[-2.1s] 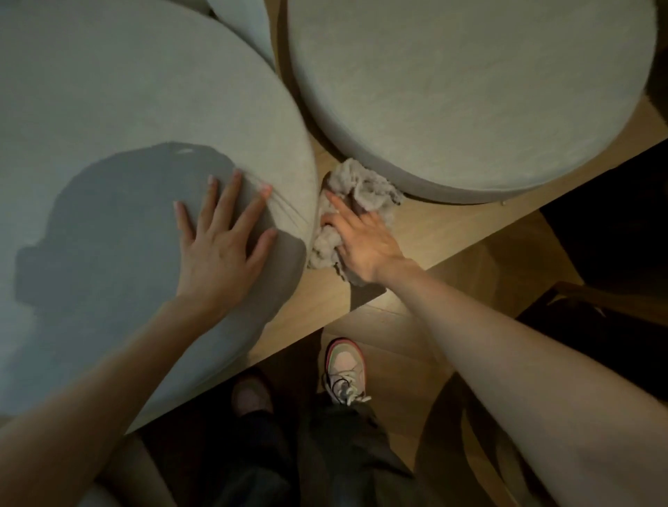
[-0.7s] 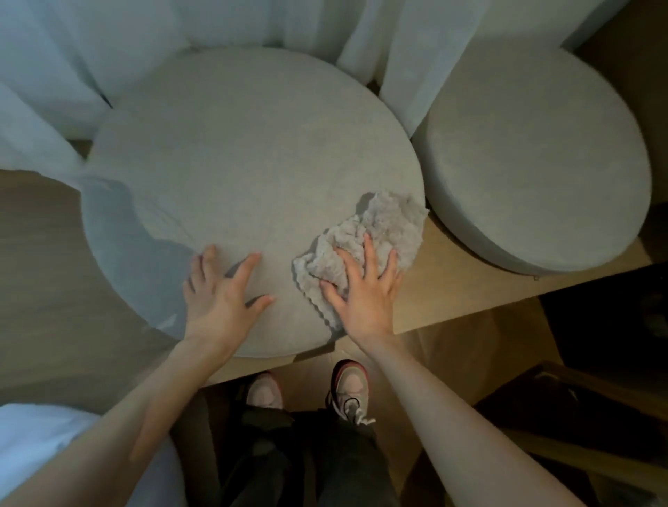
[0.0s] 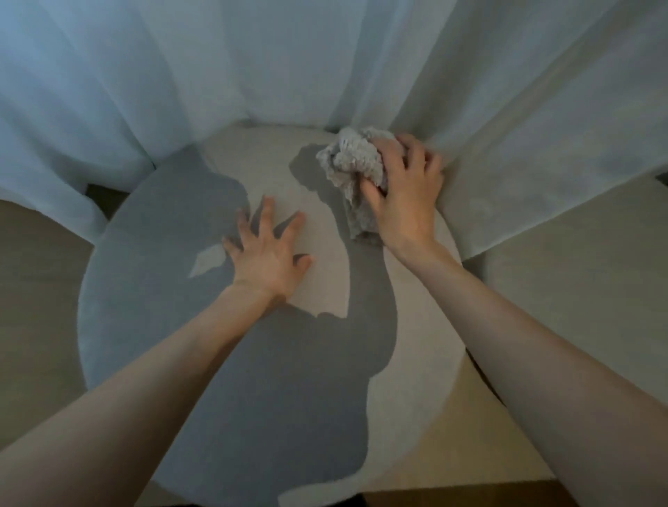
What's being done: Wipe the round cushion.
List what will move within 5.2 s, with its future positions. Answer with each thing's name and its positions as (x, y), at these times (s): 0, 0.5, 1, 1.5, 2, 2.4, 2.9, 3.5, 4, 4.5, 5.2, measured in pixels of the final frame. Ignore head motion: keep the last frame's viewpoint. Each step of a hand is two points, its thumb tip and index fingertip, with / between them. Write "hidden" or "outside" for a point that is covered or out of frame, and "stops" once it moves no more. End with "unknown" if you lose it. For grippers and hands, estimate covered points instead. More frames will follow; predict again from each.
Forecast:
gray textured rag: (362, 172) (354, 180) (418, 289) (333, 170) (373, 190) (444, 322) (318, 181) (375, 298) (347, 222) (280, 180) (260, 170)
left hand: (309, 252)/(299, 208) (326, 245)/(305, 193) (327, 251)/(302, 211) (302, 259)/(283, 203) (299, 258)/(278, 199) (304, 258)/(282, 204) (302, 259)/(282, 203) (301, 257)/(279, 201) (270, 287)/(263, 249) (232, 283)/(217, 245) (153, 316)/(95, 286)
right hand: (366, 179)/(376, 141) (346, 176)/(356, 144) (414, 330)/(433, 305) (321, 174)/(335, 132) (377, 203)/(372, 171) (436, 332)/(445, 310) (300, 175)/(314, 139) (364, 326)/(368, 311) (357, 225)/(364, 235) (271, 200)/(280, 168) (255, 182)/(269, 149)

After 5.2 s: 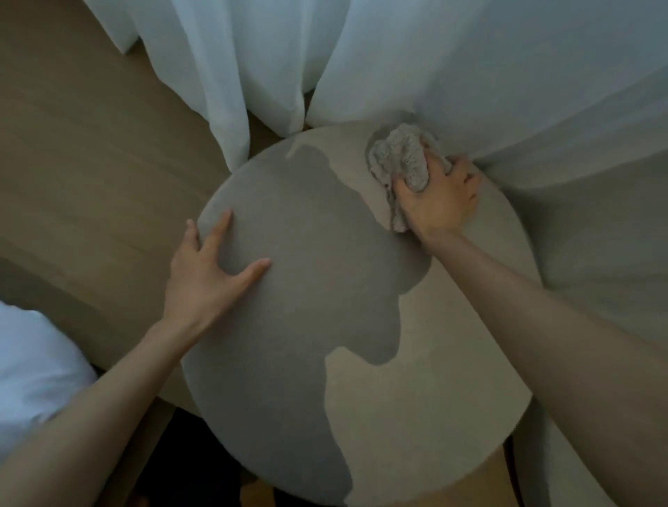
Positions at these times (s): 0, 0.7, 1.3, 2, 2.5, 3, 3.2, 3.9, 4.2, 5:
gray textured rag: (405, 167) (372, 159) (251, 249) (271, 328) (261, 403) (338, 349) (264, 475) outside outside (446, 504)
left hand: (268, 257)/(230, 207) (242, 263)/(195, 208) (206, 265)/(189, 226) (187, 272)/(197, 269) (240, 311)/(187, 271) (273, 385)/(281, 317) (272, 385)/(280, 319) (328, 431)/(350, 392) outside/(418, 455) (399, 496)/(429, 460)
right hand: (397, 177)/(422, 152) (364, 150)/(385, 133) (249, 256)/(246, 225) (269, 348)/(267, 312) (248, 435)/(252, 402) (327, 375)/(342, 347) (254, 501)/(262, 462) outside outside/(518, 505) outside/(461, 500)

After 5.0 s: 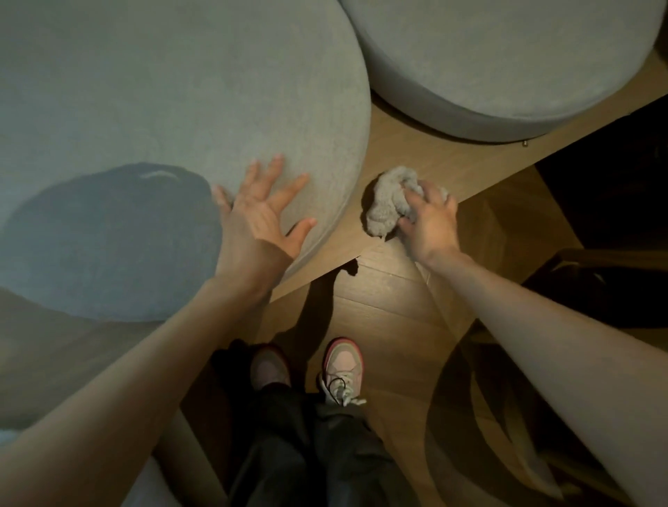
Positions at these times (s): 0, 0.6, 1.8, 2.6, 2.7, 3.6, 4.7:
gray textured rag: (399, 201) (155, 363) (37, 329) (118, 344) (133, 342) (406, 204) (587, 152)
left hand: (312, 214)/(300, 163) (81, 396)/(55, 353) (28, 325)/outside (138, 353)/(96, 333) (157, 350)/(115, 338) (411, 213)/(369, 197) (522, 84)/(555, 59)
right hand: (403, 217)/(405, 185) (171, 374)/(156, 329) outside (49, 242)/(25, 229) (130, 247)/(102, 230) (494, 215)/(490, 195) (567, 161)/(592, 148)

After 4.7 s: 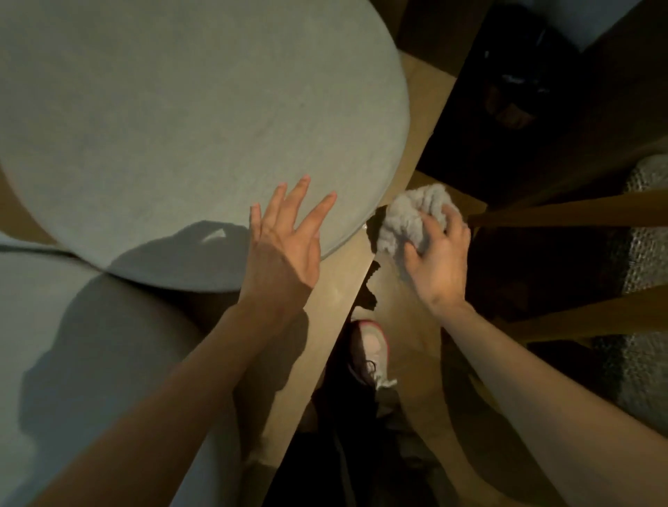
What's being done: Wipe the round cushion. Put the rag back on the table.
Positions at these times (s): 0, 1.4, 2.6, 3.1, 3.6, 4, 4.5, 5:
gray textured rag: (415, 220) (329, 338) hidden hidden hidden hidden hidden hidden
left hand: (312, 232)/(325, 193) (252, 320)/(266, 276) unknown
right hand: (405, 239)/(419, 211) (319, 351)/(334, 320) unknown

